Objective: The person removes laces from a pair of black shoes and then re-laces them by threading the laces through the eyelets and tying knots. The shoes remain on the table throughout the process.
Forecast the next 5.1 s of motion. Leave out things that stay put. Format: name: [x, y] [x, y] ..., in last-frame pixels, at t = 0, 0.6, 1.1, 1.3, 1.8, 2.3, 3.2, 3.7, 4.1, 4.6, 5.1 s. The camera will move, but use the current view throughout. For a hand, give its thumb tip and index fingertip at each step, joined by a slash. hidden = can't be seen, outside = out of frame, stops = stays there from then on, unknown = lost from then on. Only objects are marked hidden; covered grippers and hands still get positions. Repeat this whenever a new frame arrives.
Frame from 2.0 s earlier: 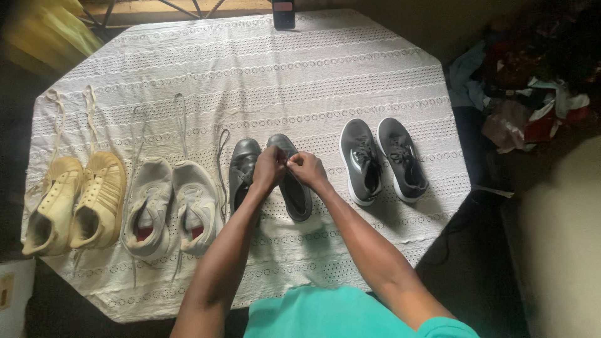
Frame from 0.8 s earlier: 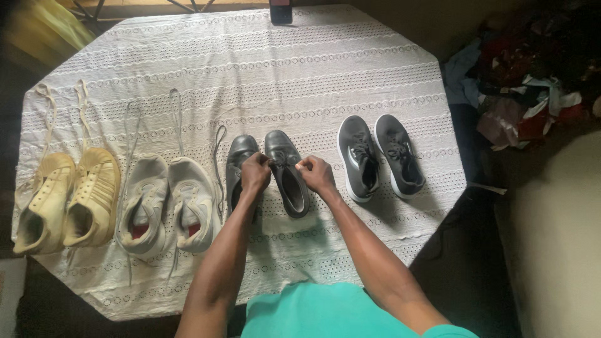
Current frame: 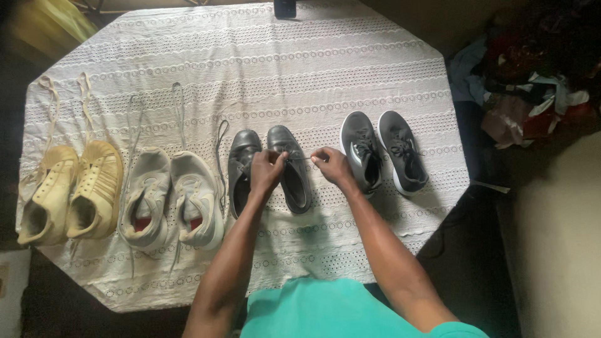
left hand: [284, 155]/[277, 157] [290, 165]/[298, 161] [291, 155]/[288, 154] [288, 154]/[287, 153] [288, 158]/[287, 155] [287, 159]/[286, 154] [286, 156]/[287, 148] [280, 159]/[281, 153] [276, 168]/[277, 156] stops
right hand: [312, 159]/[313, 156] [309, 139]/[306, 136] [293, 148]/[287, 137] [296, 151]/[296, 143] [291, 158]/[295, 158] [291, 158]/[294, 157] [290, 153]/[292, 153] [292, 156]/[295, 158] [300, 162]/[304, 166] stops

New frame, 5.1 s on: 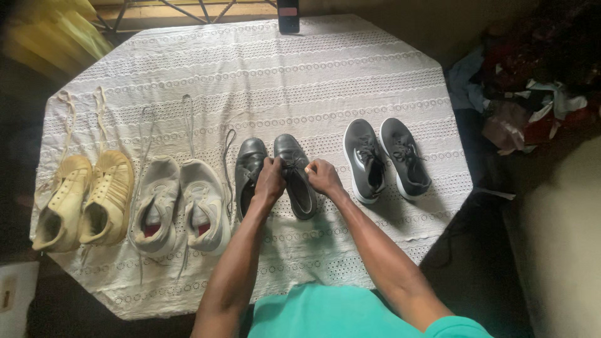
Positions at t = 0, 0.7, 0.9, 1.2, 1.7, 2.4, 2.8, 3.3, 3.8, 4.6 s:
black leather dress shoe: [295, 177] [302, 168] [311, 167] [315, 172] [327, 170] stops
black leather dress shoe: [248, 176] [248, 176] [248, 176] [248, 176] [248, 176] [248, 176] [255, 179] [261, 178] [267, 191] [267, 191]
black shoelace: [294, 166] [320, 165] stops
black shoelace: [225, 168] [225, 168] [225, 168] [225, 168] [225, 168] [225, 163] [235, 159] [218, 180] [262, 260] [270, 262]
left hand: [279, 173]/[280, 161] [303, 190]/[297, 179] [310, 189]/[303, 177] [317, 188]/[306, 179] [281, 220]/[279, 215] [237, 179]/[230, 174] [243, 171]/[238, 167] [221, 180]/[221, 178] [264, 253]/[264, 245] [235, 279]/[231, 277]
right hand: [307, 169]/[311, 170] [316, 194]/[322, 179] [321, 194]/[330, 180] [324, 195]/[335, 181] [289, 216]/[285, 210] [250, 229]/[260, 219] [264, 206]/[270, 201] [276, 201]/[281, 195] [263, 253]/[261, 246] [333, 256]/[323, 247]

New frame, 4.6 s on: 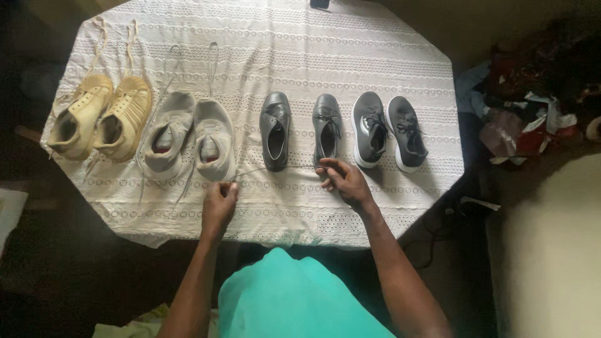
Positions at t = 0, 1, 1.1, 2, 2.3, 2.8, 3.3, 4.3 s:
black leather dress shoe: [275, 131] [275, 131] [275, 131] [284, 129] [284, 130] [284, 133] [287, 137] [281, 137]
black shoelace: [272, 167] [305, 148] [302, 143] [297, 137] [295, 148] [295, 151] [295, 154] [258, 143]
left hand: [236, 184]/[232, 185] [302, 158]/[301, 160] [297, 150]/[297, 151] [281, 123]/[272, 107] [285, 127]/[274, 111] [270, 122]/[270, 112] [274, 121]/[273, 114] [224, 121]/[227, 122]
right hand: [328, 169]/[320, 163] [334, 132]/[327, 129] [325, 128]/[317, 127] [286, 102]/[289, 103] [284, 107]/[285, 107] [278, 109]/[278, 108] [276, 113]/[278, 113] [240, 127]/[239, 122]

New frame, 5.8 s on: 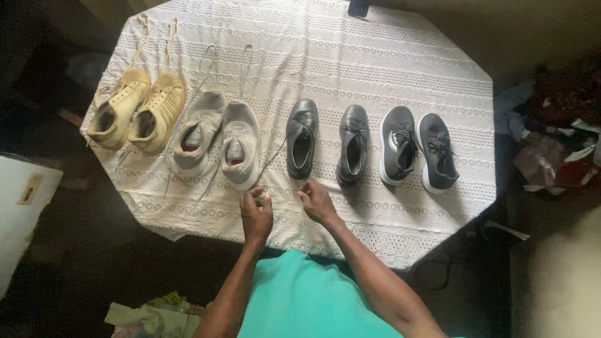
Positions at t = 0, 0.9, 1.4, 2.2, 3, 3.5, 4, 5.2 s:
black shoelace: [277, 153] [279, 121] [284, 121] [278, 139] [279, 134] [277, 136] [326, 116] [310, 140]
left hand: [268, 194]/[260, 188] [264, 108]/[266, 102] [281, 101]/[279, 105] [311, 119]/[308, 121] [311, 120]/[310, 122] [309, 119]/[308, 122] [317, 129]/[320, 114] [301, 134]/[304, 125]
right hand: [300, 192]/[302, 193] [308, 136]/[313, 136] [305, 131]/[312, 117] [316, 130]/[320, 124] [314, 130]/[319, 126] [316, 127]/[317, 131] [352, 114]/[345, 115] [312, 131]/[315, 134]

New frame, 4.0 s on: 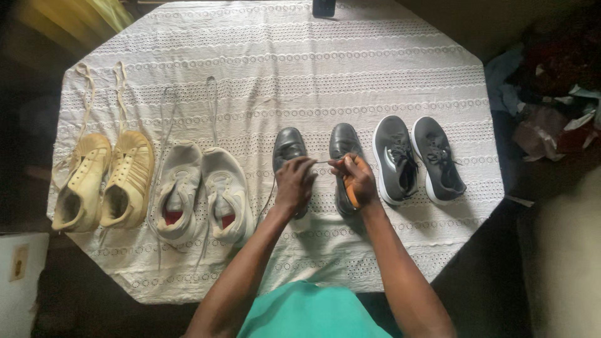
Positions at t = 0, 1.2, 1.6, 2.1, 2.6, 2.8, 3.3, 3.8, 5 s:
black shoelace: [320, 162] [306, 182] [309, 181] [306, 168] [302, 197] [303, 208] [302, 222] [304, 229] [283, 203]
left hand: [313, 177]/[313, 160] [296, 180]/[297, 169] [290, 181]/[296, 167] [276, 177]/[267, 174] [280, 220]/[287, 216] [290, 234]/[298, 231] [283, 253]/[289, 250] [295, 280]/[301, 277] [280, 242]/[270, 220]
right hand: [349, 157]/[342, 157] [307, 172]/[310, 173] [312, 166]/[312, 169] [323, 178]/[318, 179] [319, 214]/[307, 214] [323, 227]/[309, 223] [324, 237]/[313, 231] [323, 234]/[312, 229] [326, 222]/[329, 221]

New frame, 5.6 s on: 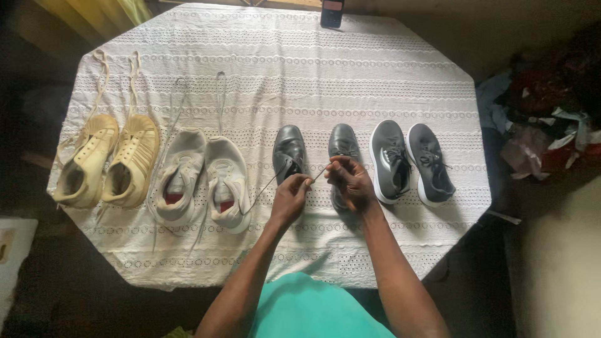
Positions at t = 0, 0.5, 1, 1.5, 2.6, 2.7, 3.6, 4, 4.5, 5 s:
black shoelace: [302, 173] [310, 156] [307, 165] [285, 159] [285, 155] [281, 152] [276, 177] [280, 169] [261, 203] [268, 195]
left hand: [309, 181]/[312, 181] [283, 162]/[277, 154] [290, 161]/[281, 156] [285, 160]/[281, 155] [281, 155]/[277, 154] [276, 152]/[272, 152] [274, 168]/[278, 175] [269, 176]/[271, 180] [263, 220]/[262, 221] [258, 233]/[251, 228]
right hand: [338, 166]/[332, 161] [340, 145]/[335, 142] [304, 154]/[304, 154] [289, 154]/[291, 153] [289, 155]/[291, 152] [291, 153]/[290, 143] [269, 220]/[262, 217] [292, 177]/[292, 162] [265, 196]/[261, 196] [261, 214]/[258, 211]

